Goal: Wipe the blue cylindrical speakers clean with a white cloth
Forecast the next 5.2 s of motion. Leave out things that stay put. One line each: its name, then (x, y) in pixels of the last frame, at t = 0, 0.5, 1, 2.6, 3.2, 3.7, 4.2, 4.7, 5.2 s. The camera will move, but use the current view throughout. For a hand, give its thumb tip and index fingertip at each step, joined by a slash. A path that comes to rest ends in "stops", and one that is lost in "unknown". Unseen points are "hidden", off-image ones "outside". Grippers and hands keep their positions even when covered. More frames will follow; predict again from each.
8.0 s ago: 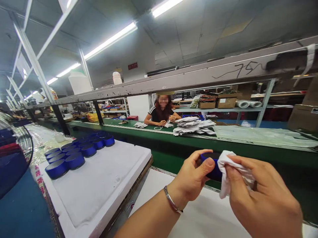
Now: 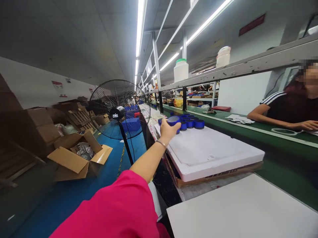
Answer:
blue cylindrical speaker: (172, 124) hidden outside hidden hidden hidden hidden outside hidden

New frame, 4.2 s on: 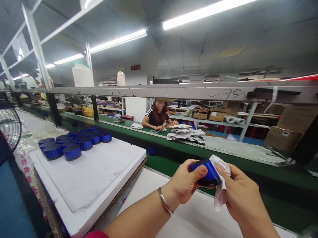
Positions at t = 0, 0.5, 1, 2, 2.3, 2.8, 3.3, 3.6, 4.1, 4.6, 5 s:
white cloth: (220, 177) (207, 170) (223, 176) (212, 175) (221, 173) (214, 179) (214, 172) (211, 177) (198, 179) (205, 175) (219, 180)
blue cylindrical speaker: (206, 173) (191, 165) (197, 165) (201, 170) (197, 167) (202, 171) (196, 167) (195, 162) (185, 152) (188, 155) (189, 155)
left hand: (207, 165)/(202, 163) (200, 155)/(195, 161) (200, 149)/(194, 158) (212, 167)/(202, 160) (200, 154)/(202, 163) (208, 165)/(204, 168) (202, 158)/(198, 162) (200, 155)/(194, 155) (189, 143)/(183, 144) (201, 154)/(189, 147) (199, 152)/(191, 148)
right hand: (212, 160)/(214, 161) (206, 167)/(208, 165) (219, 160)/(223, 162) (207, 164)/(208, 167) (214, 162)/(219, 166) (207, 164)/(210, 170) (210, 166)/(221, 172) (209, 162)/(213, 168) (193, 167)/(198, 169) (193, 171)/(195, 173) (206, 170)/(210, 172)

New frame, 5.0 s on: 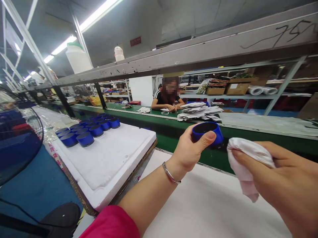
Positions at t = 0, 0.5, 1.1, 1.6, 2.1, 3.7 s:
white cloth: (247, 161) (242, 159) (223, 160) (218, 160) (257, 156) (253, 155)
blue cylindrical speaker: (207, 135) (209, 136) (212, 136) (206, 135) (208, 136) (226, 155)
left hand: (224, 129)/(209, 126) (214, 125)/(210, 129) (211, 120)/(213, 132) (221, 129)/(201, 127) (195, 125)/(207, 131) (219, 127)/(228, 143)
right hand: (230, 150)/(234, 152) (234, 147)/(236, 150) (217, 147)/(219, 149) (214, 139)/(212, 145) (243, 141)/(257, 143) (233, 143)/(243, 150)

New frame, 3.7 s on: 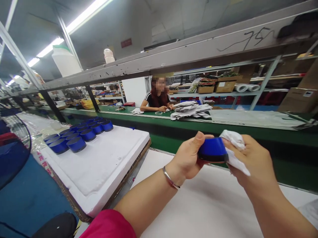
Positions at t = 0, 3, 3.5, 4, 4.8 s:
white cloth: (236, 148) hidden (238, 150) (240, 151) (245, 154)
blue cylindrical speaker: (213, 150) hidden (213, 150) (207, 143) (226, 160)

